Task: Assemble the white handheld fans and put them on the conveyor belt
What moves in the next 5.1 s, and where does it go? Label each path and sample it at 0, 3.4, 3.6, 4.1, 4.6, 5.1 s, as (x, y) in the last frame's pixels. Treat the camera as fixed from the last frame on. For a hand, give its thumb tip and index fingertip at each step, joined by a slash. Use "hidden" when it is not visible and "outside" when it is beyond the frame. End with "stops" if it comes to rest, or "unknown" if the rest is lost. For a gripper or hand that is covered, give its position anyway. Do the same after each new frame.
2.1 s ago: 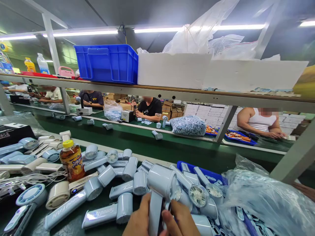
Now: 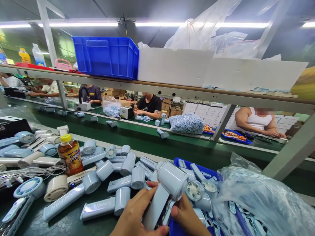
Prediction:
pale blue handheld fan: (165, 193) (110, 173) (126, 182) (135, 184) (131, 181) (138, 184)
left hand: (164, 227)/(161, 187) (109, 183)/(118, 173) (124, 184)/(128, 178) (132, 185)/(134, 179) (132, 178)/(134, 183) (136, 188)/(136, 177)
right hand: (177, 213)/(157, 179) (157, 185)/(154, 171) (144, 185)/(147, 181) (139, 188)/(140, 199) (153, 181)/(154, 197) (144, 189)/(150, 204)

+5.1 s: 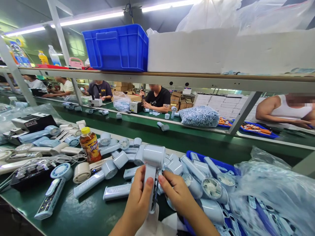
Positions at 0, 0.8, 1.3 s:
pale blue handheld fan: (153, 172) (157, 172) (170, 181)
left hand: (151, 175)/(150, 166) (168, 200)/(155, 172) (169, 207)/(164, 170)
right hand: (158, 176)/(165, 189) (163, 182)/(168, 194) (176, 205)/(158, 167)

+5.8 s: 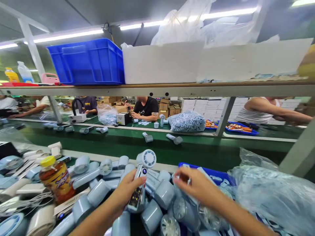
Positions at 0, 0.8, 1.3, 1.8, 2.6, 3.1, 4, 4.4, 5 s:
pale blue handheld fan: (142, 178) (174, 155) stops
pale blue handheld fan: (148, 137) (149, 134) (148, 147) (114, 168) (169, 196) (155, 188) (156, 200) (139, 192) (144, 190)
pale blue handheld fan: (174, 139) (176, 139) hidden hidden (205, 214) stops
small pale blue fan handle cover: hidden hidden hidden hidden hidden hidden (166, 196) (154, 196) (156, 201)
left hand: (146, 175)/(147, 177) (161, 141)/(159, 137) (149, 147)/(147, 144) (117, 172)/(116, 165) (169, 210)/(165, 193) (164, 188)/(161, 183) (158, 189)/(161, 186) (143, 184)/(149, 179) (148, 192)/(149, 177)
right hand: (176, 166)/(176, 167) (179, 141)/(180, 139) unknown

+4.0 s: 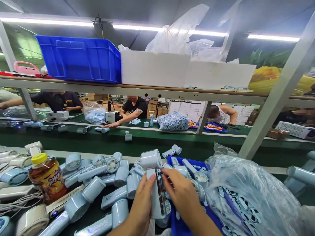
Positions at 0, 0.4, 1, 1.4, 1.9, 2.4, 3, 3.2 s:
pale blue handheld fan: (155, 180) (142, 174) (147, 171) (147, 170) (155, 174) (160, 173) (158, 178) (160, 179)
small pale blue fan handle cover: (161, 178) (153, 177) (155, 180) (154, 180) (158, 187) (160, 189) (157, 186) (159, 187)
left hand: (155, 173)/(157, 172) (143, 169)/(147, 167) (149, 174)/(148, 164) (149, 177)/(149, 166) (166, 204)/(156, 169) (163, 195)/(157, 165) (161, 192)/(161, 174) (161, 194)/(162, 172)
right hand: (166, 177)/(161, 172) (154, 174)/(149, 169) (154, 176)/(157, 173) (154, 176)/(156, 176) (155, 195)/(150, 169) (155, 192)/(156, 184) (158, 182)/(154, 170) (161, 182)/(154, 167)

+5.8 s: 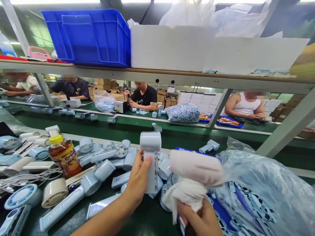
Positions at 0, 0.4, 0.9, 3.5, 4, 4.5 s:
cloth-wrapped mallet: (192, 184) (201, 182) (174, 185) hidden hidden hidden
left hand: (149, 154)/(150, 149) (146, 151)/(149, 148) (143, 150)/(148, 147) (180, 128)/(179, 126) (178, 131)/(176, 129) (176, 131)/(175, 129)
right hand: (176, 197)/(178, 190) (176, 195)/(178, 191) (172, 207)/(171, 200) unknown

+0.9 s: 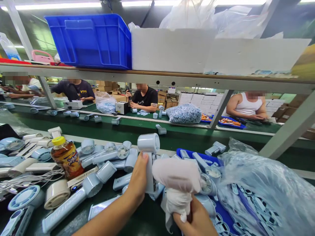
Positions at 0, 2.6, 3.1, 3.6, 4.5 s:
pale blue handheld fan: hidden (177, 127) (177, 131) (177, 131) (166, 143)
left hand: (145, 152)/(150, 150) (182, 130)/(180, 128) (180, 133)/(178, 130) (178, 133)/(177, 131) (175, 144)/(168, 141)

